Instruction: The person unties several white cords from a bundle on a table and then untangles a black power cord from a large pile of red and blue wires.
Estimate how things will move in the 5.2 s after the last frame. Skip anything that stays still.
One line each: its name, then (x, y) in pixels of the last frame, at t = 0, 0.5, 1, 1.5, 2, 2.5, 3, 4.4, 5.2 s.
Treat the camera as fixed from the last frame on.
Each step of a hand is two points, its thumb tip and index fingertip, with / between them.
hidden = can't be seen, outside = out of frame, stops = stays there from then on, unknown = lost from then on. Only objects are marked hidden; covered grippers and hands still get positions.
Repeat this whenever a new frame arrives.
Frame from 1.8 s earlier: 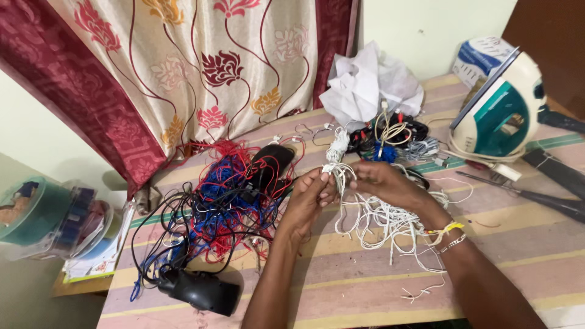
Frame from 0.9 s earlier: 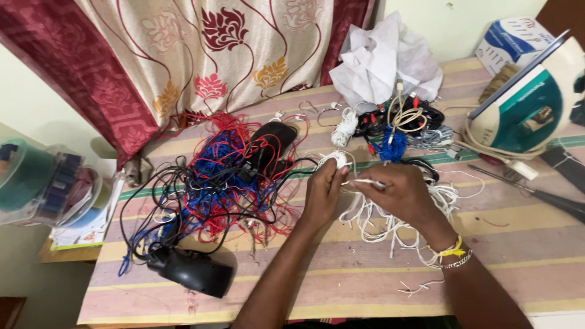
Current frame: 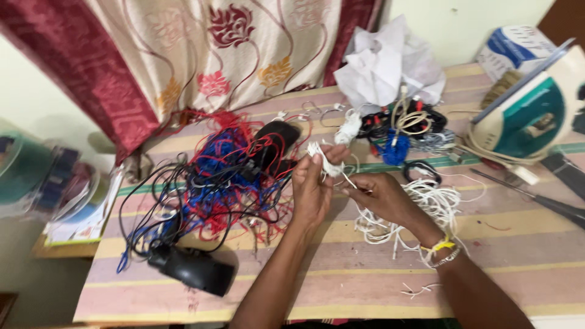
long white cord: (324, 161) (343, 162) (369, 183) (315, 160) (318, 160) (348, 166) (368, 182) (367, 187) (341, 169)
left hand: (316, 157)/(328, 151) (353, 173)/(343, 184) (369, 198)/(377, 197) (299, 152)/(310, 142) (317, 156)/(323, 146) (349, 176)/(356, 179) (369, 196)/(378, 194) (367, 199)/(373, 203) (347, 188)/(344, 183)
right hand: (348, 193)/(340, 187) (368, 180)/(371, 173) (381, 169)/(377, 166) (343, 198)/(351, 200) (338, 219)/(346, 217) (374, 171)/(367, 178) (384, 157)/(385, 156) (376, 170)/(371, 167) (360, 191)/(359, 178)

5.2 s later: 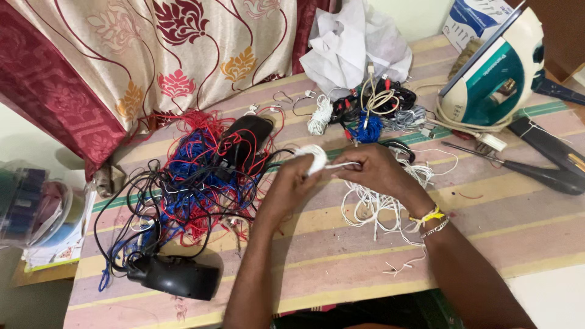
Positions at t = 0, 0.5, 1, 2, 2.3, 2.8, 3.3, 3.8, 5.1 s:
long white cord: (314, 158) (203, 146) (292, 144) (316, 150) (293, 143) (331, 158) (320, 162) (304, 150) (313, 149)
left hand: (322, 177)/(318, 172) (219, 152)/(218, 146) (310, 159)/(297, 166) (313, 154)/(321, 144) (305, 148)/(309, 139) (336, 173)/(339, 173) (313, 158)/(325, 153) (316, 159)/(311, 169) (321, 159)/(327, 156)
right hand: (335, 178)/(334, 165) (392, 176)/(386, 164) (352, 203)/(344, 154) (329, 172)/(317, 151) (325, 175)/(327, 187) (350, 151)/(349, 144) (336, 168)/(321, 165) (334, 169)/(334, 163) (338, 165)/(340, 164)

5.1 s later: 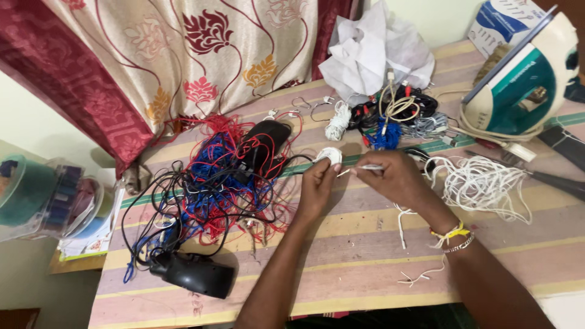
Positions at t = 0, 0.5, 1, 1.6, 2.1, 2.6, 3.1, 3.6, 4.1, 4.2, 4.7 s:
long white cord: (330, 156) (360, 176) (306, 150) (355, 176) (308, 161) (330, 166) (321, 163) (321, 159) (344, 166) (351, 171) (326, 159)
left hand: (337, 167)/(344, 164) (364, 192)/(371, 190) (316, 156)/(321, 150) (361, 190)/(364, 188) (306, 161)/(311, 155) (342, 179)/(342, 174) (330, 169)/(329, 168) (331, 165)/(331, 164) (355, 181)/(355, 172) (358, 184)/(361, 176) (321, 160)/(329, 157)
right hand: (355, 173)/(356, 172) (374, 157)/(373, 158) (343, 193)/(351, 191) (371, 170)/(369, 165) (348, 200)/(348, 197) (373, 178)/(362, 164) (492, 112)/(485, 118) unknown

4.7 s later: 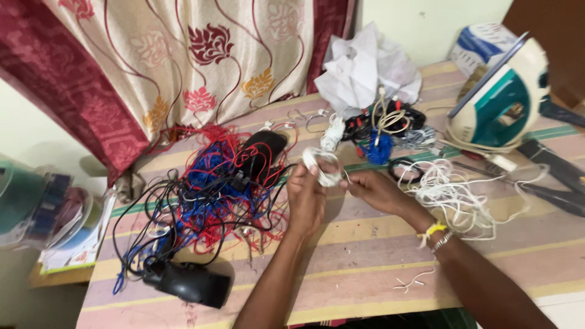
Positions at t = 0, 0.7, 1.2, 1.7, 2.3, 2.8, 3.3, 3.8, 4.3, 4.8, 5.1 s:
long white cord: (322, 166) (349, 179) (331, 172) (297, 163) (309, 172) (315, 175) (327, 184) (327, 176) (311, 173) (307, 173) (313, 178)
left hand: (318, 167)/(325, 163) (359, 195)/(349, 195) (323, 174)/(332, 175) (278, 163)/(288, 164) (288, 170)/(299, 177) (298, 172)/(308, 180) (313, 183)/(321, 190) (317, 174)/(323, 182) (294, 171)/(304, 179) (285, 172)/(295, 180) (295, 175)/(304, 185)
right hand: (344, 185)/(349, 191) (366, 183)/(371, 177) (356, 181)/(345, 176) (423, 127)/(411, 136) (351, 172)/(347, 165) (393, 158)/(386, 156) (367, 163)/(359, 156) (371, 160)/(366, 137) (348, 180)/(343, 175) (440, 131)/(434, 135) (440, 129)/(434, 133)

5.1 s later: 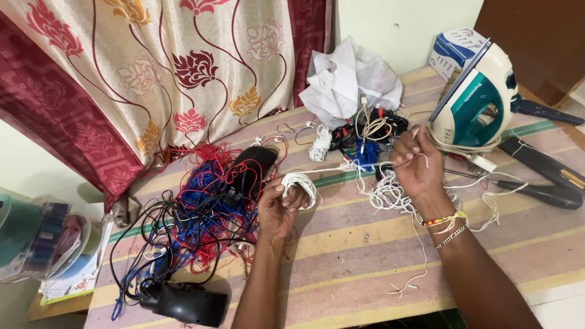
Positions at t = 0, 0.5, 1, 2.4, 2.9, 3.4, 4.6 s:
long white cord: (300, 186) (297, 180) (298, 180) (292, 179) (287, 178) (292, 181) (294, 166)
left hand: (281, 186)/(290, 194) (277, 180)/(287, 186) (278, 179)/(289, 186) (271, 179)/(282, 187) (262, 180)/(272, 186) (270, 182)/(282, 188) (305, 173)/(310, 168)
right hand: (419, 130)/(413, 134) (354, 176)/(350, 167) (354, 173)/(348, 172) (351, 181)/(342, 174) (377, 167)/(369, 162) (526, 325)/(505, 314) (348, 212)/(351, 209)

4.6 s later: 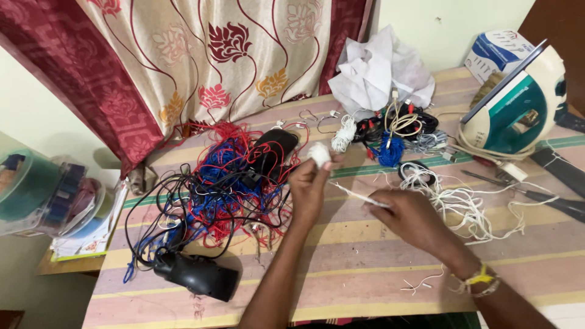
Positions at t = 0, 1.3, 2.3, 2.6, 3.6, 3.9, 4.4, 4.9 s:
long white cord: (319, 155) (355, 171) (364, 185) (378, 193) (369, 192) (322, 158) (379, 191) (330, 164)
left hand: (330, 164)/(335, 160) (361, 179)/(366, 177) (376, 204)/(375, 190) (377, 208)/(386, 202) (365, 197)/(379, 196) (332, 165)/(337, 159) (376, 198)/(377, 201) (322, 166)/(338, 170)
right hand: (368, 208)/(371, 206) (383, 187)/(385, 180) (393, 194)/(395, 184) (395, 174)/(399, 168) (389, 178)/(384, 178) (365, 221)/(367, 218) (391, 173)/(392, 168) (395, 184)/(391, 168)

